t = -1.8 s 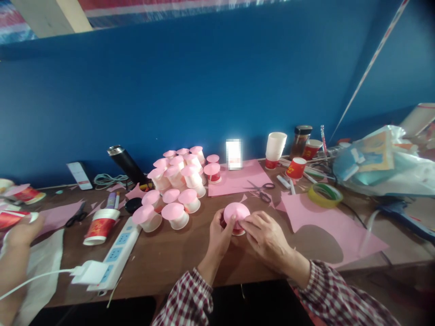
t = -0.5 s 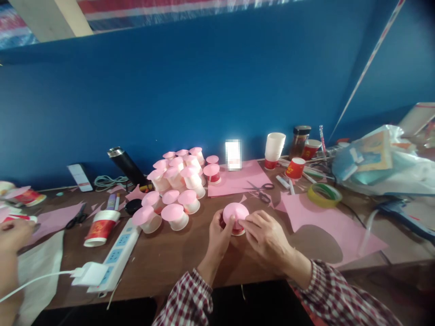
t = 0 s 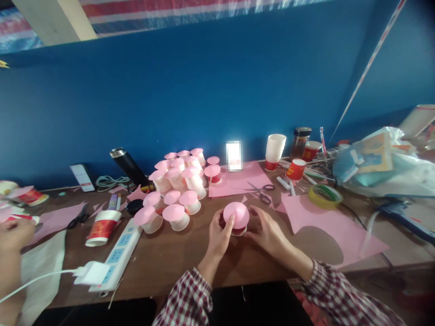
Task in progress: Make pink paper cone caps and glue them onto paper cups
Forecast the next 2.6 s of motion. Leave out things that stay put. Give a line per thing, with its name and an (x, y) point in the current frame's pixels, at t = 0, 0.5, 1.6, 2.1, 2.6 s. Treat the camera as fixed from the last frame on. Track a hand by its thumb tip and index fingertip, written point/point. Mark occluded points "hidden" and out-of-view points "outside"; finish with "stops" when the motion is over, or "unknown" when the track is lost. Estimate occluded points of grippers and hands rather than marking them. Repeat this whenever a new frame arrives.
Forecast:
red paper cup with pink cone cap: (237, 218) (236, 220) (220, 185) (216, 186) (213, 186)
left hand: (233, 215)/(230, 209) (228, 214)/(226, 209) (213, 210)/(213, 206) stops
right hand: (246, 231)/(250, 207) (241, 232)/(243, 209) (221, 194)/(225, 181) unknown

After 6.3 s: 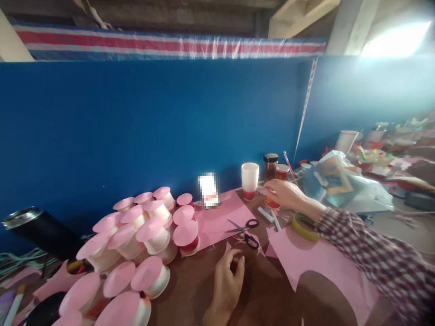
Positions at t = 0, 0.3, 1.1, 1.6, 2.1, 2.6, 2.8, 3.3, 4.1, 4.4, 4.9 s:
pink paper sheet with round cutout: (326, 263) (326, 263) (326, 263) (326, 263) (333, 270) (310, 254) (277, 259) outside outside outside outside
yellow-green tape roll: (307, 226) (307, 226) (307, 226) (307, 226) (308, 228) (324, 236) (317, 237) (275, 265) (234, 291) stops
left hand: (242, 257)/(242, 251) (241, 258)/(243, 252) (243, 257)/(244, 253) (243, 257)/(243, 253) (283, 253)/(273, 238) (276, 242)/(276, 235) (242, 270)/(240, 265) outside outside outside outside
right hand: (266, 192)/(264, 189) (252, 174)/(248, 169) (251, 172)/(255, 177) (269, 183)/(264, 177) (317, 234)/(304, 225) (347, 256)/(328, 238) (340, 259)/(324, 242) (295, 284)/(276, 271) (250, 313)/(229, 310) outside outside

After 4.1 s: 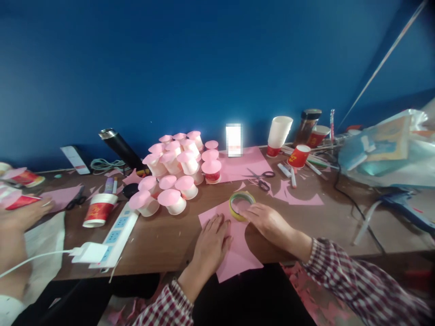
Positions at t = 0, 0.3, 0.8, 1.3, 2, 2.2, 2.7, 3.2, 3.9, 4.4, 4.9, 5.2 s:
pink paper sheet with round cutout: (232, 243) (237, 239) (260, 234) stops
yellow-green tape roll: (242, 205) (243, 204) (243, 204) (243, 203) (261, 198) (261, 198) (254, 218) (255, 216) (241, 204) stops
left hand: (229, 236)/(229, 221) (229, 236)/(231, 222) (257, 257)/(254, 237) (245, 250)/(245, 237) (239, 236)/(240, 226) (232, 216)/(236, 211) (225, 211)/(227, 207) (226, 209)/(228, 206) (236, 235)/(239, 227) stops
right hand: (250, 217)/(236, 211) (249, 244)/(241, 237) (272, 248)/(273, 242) (250, 217)/(238, 210) (276, 199)/(270, 192) (271, 207)/(269, 197) (262, 232)/(251, 228) (265, 227)/(252, 222) (247, 218)/(237, 211) (250, 216)/(240, 207) (263, 240)/(255, 229) (263, 227)/(255, 219)

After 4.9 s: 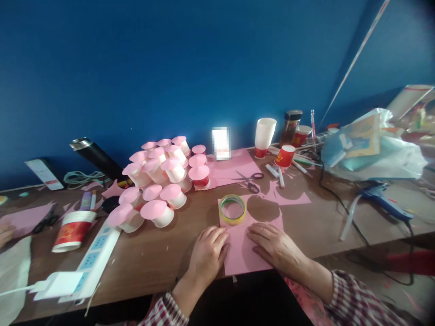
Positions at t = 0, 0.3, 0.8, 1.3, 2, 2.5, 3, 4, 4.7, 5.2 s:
white marker pen: (281, 177) (281, 177) (281, 177) (281, 177) (281, 177) (281, 177) (281, 177) (286, 173) (229, 174) (208, 199)
left hand: (227, 244)/(231, 234) (228, 245)/(232, 235) (228, 245)/(231, 236) (228, 245)/(231, 236) (238, 221)/(227, 193) (236, 218)/(228, 193) (237, 222)/(236, 209) (236, 231)/(239, 218) (241, 237)/(238, 219) (242, 237)/(238, 219)
right hand: (255, 246)/(246, 235) (253, 233)/(245, 225) (236, 222)/(227, 217) (235, 222)/(227, 217) (235, 221)/(233, 221) (243, 218)/(236, 203) (282, 199)/(274, 193) (289, 181)/(287, 176) (229, 166)/(233, 174) (203, 200)/(207, 198)

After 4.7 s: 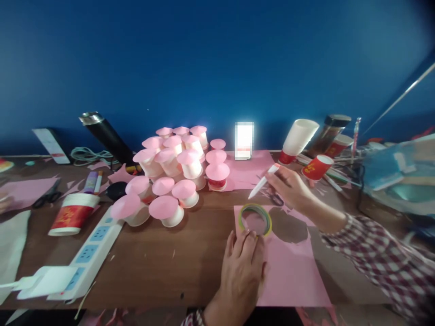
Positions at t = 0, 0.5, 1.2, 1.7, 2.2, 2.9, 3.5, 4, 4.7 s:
yellow-green tape roll: (255, 222) (249, 223) (250, 222) (252, 220) (254, 219) (259, 219) (263, 220) (266, 224) (270, 226)
white marker pen: (263, 182) (226, 205) (229, 205) (233, 202) (244, 193) (267, 204) (294, 217) (301, 235) (330, 246)
right hand: (266, 174)/(267, 182) (223, 206)/(227, 204) (226, 204)/(229, 202) (235, 201)/(235, 200) (248, 193)/(241, 191) unknown

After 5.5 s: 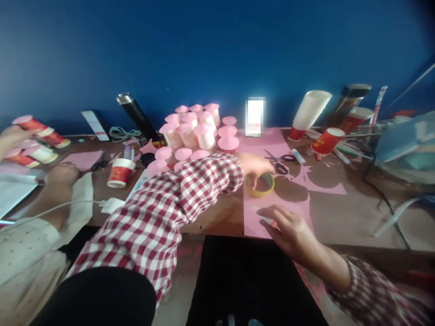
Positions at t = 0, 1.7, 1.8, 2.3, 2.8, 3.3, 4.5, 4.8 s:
yellow-green tape roll: (262, 184) (247, 180) (247, 180) (247, 180) (247, 182) (248, 180) (261, 182) (261, 183)
white marker pen: (268, 219) (305, 140) (287, 136) (232, 170) (227, 178) (231, 166) (323, 176) (308, 202)
left hand: (251, 185)/(276, 177) (269, 197)/(276, 186) (279, 211)/(282, 195) (266, 206)/(267, 189) (266, 206)/(266, 188) (267, 206)/(267, 190) (265, 199)/(261, 169) (266, 197)/(265, 167)
right hand: (265, 221)/(258, 215) (312, 127)/(298, 134) (285, 133)/(280, 137) (228, 169)/(235, 170) (226, 181)/(232, 180) (229, 169)/(235, 169) (328, 163)/(322, 171) (318, 187)/(311, 196)

